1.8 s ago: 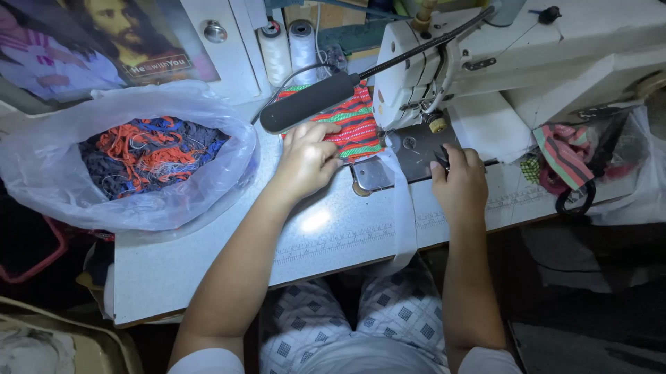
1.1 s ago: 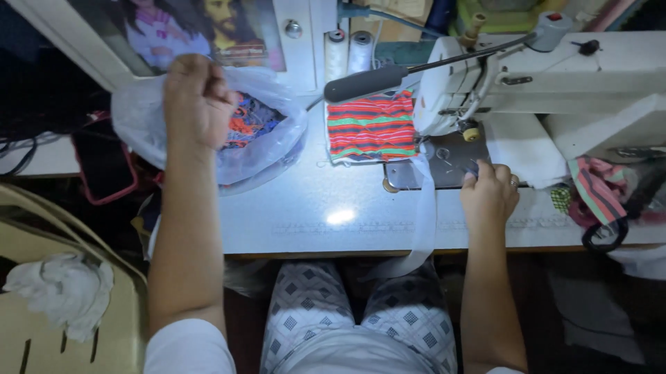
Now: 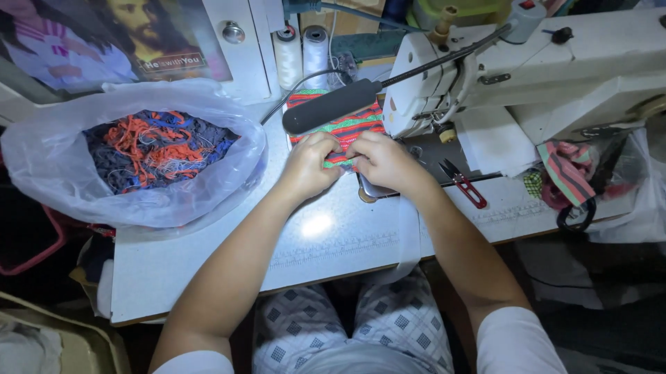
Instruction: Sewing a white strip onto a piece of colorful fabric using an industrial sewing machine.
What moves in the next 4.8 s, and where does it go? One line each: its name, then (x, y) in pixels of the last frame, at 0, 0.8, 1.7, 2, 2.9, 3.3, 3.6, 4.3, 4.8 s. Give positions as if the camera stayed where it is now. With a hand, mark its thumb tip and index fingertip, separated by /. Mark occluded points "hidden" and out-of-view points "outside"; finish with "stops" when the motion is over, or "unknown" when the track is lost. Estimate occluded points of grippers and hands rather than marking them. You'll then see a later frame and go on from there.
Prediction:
left hand: (339, 170)/(339, 152) (325, 165)/(328, 164) (318, 173)/(322, 166) (304, 142)/(295, 117) (306, 145)/(282, 116) (304, 141)/(298, 136) (316, 145)/(312, 141) (317, 177)/(319, 162) (314, 169)/(315, 167)
right hand: (356, 160)/(352, 157) (346, 172)/(346, 171) (331, 166)/(333, 161) (340, 162)/(334, 159) (327, 167)/(326, 159) (325, 160)/(326, 155) (321, 161)/(324, 156) (339, 167)/(333, 159) (330, 170)/(336, 163)

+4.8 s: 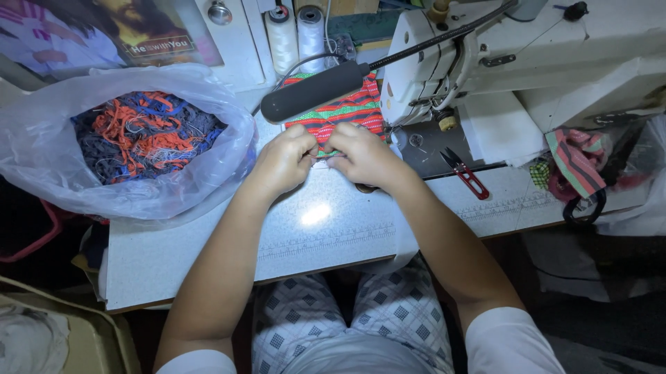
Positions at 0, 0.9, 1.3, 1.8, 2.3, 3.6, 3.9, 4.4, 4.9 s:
red striped fabric piece: (335, 115) (333, 116) (344, 117) (329, 116) (318, 124) (340, 165) (340, 166) (339, 162) (341, 174)
white fabric strip: (404, 229) (404, 229) (404, 229) (425, 229) (430, 218) (411, 252) (410, 247) (411, 243) (402, 248)
left hand: (310, 160)/(311, 158) (305, 159)/(309, 163) (334, 161)/(331, 154) (372, 156)/(369, 151) (377, 146)/(371, 143) (384, 139)/(380, 138) (381, 136)/(379, 136) (368, 133)/(367, 135) (383, 141)/(384, 143)
right hand: (327, 161)/(333, 154) (328, 158)/(330, 156) (418, 166)/(415, 157) (400, 181)/(392, 165) (393, 189)/(391, 167) (371, 194)/(378, 173) (372, 191)/(379, 172) (371, 187)/(382, 173) (382, 202)/(382, 176)

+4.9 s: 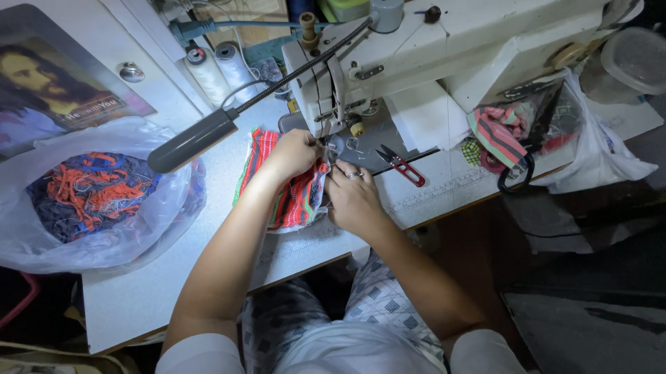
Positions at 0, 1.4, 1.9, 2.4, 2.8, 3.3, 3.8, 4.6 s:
red striped fabric piece: (289, 189) (278, 185) (277, 186) (280, 187) (281, 186) (284, 187) (281, 192) (277, 169)
white fabric strip: (357, 247) (355, 213) (355, 213) (355, 213) (355, 213) (355, 213) (355, 213) (362, 235)
left hand: (321, 152)/(324, 153) (331, 173)/(325, 155) (330, 178)/(326, 159) (332, 175)/(327, 157) (335, 174)/(328, 156) (337, 179)/(330, 156) (334, 244)/(325, 183) (309, 178)/(308, 181)

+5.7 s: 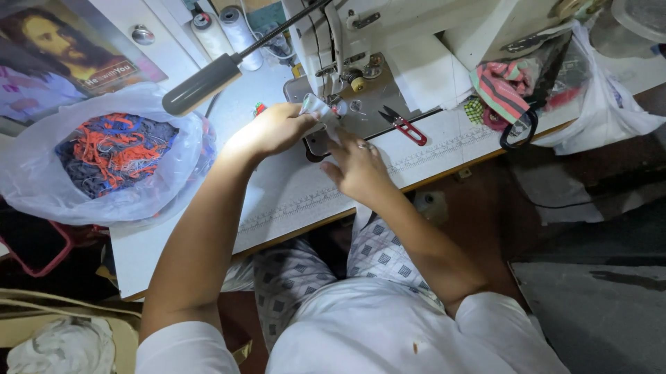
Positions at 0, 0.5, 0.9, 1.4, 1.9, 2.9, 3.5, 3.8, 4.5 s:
red striped fabric piece: (291, 112) (272, 126) (286, 142) (286, 142) (286, 142) (284, 133) (290, 127) stops
white fabric strip: (341, 151) (342, 151) (352, 168) (354, 173) (350, 174) (352, 187) (341, 190) stops
left hand: (312, 118)/(311, 127) (301, 142)/(300, 127) (355, 198)/(351, 183) (360, 174)/(358, 174) (356, 181)/(357, 185) (306, 167)/(315, 152) (324, 149)/(331, 125) (327, 150)/(331, 134) (324, 152)/(331, 143)
right hand: (323, 165)/(328, 142) (350, 171)/(353, 167) (370, 191)/(366, 178) (375, 178)/(372, 164) (365, 160)/(355, 144) (358, 161)/(337, 165) (354, 166)/(340, 171) (356, 167)/(344, 172) (354, 164)/(339, 168)

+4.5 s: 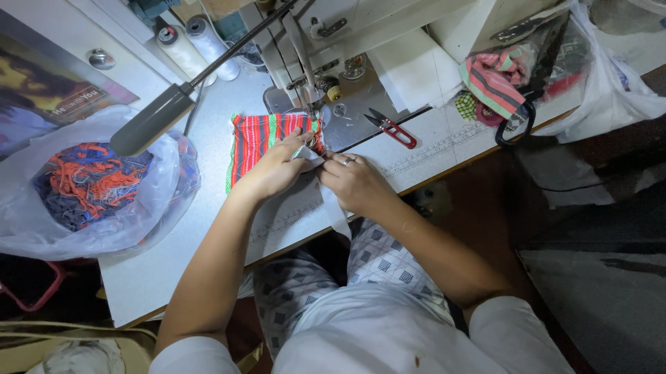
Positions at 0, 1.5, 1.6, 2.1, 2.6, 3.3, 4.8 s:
left hand: (306, 164)/(315, 152) (294, 154)/(300, 139) (295, 153)/(301, 139) (304, 156)/(311, 137) (309, 157)/(314, 137) (293, 146)/(300, 136) (309, 155)/(314, 136)

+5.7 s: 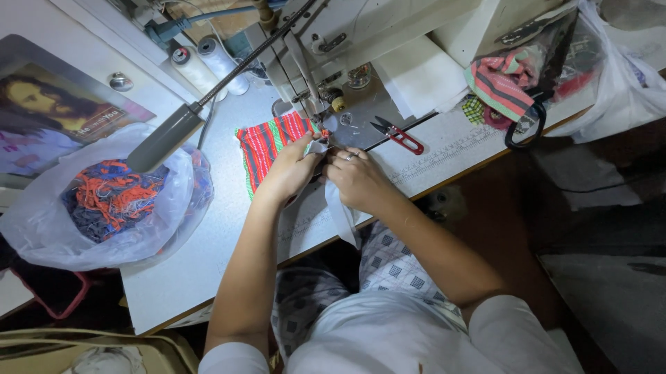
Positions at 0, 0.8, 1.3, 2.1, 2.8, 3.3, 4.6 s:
white fabric strip: (337, 206) (343, 197) (348, 191) (351, 185) (336, 183) (332, 173) (337, 157)
left hand: (315, 157)/(321, 142) (302, 156)/(305, 139) (297, 147)/(298, 137) (307, 150)/(304, 146) (303, 153)/(303, 153) (324, 169)/(323, 157) (328, 150)/(327, 148)
right hand: (340, 177)/(333, 179) (346, 178)/(329, 181) (341, 165)/(338, 153) (346, 176)/(334, 165) (333, 192)/(329, 176) (338, 192)/(334, 193) (342, 165)/(334, 166)

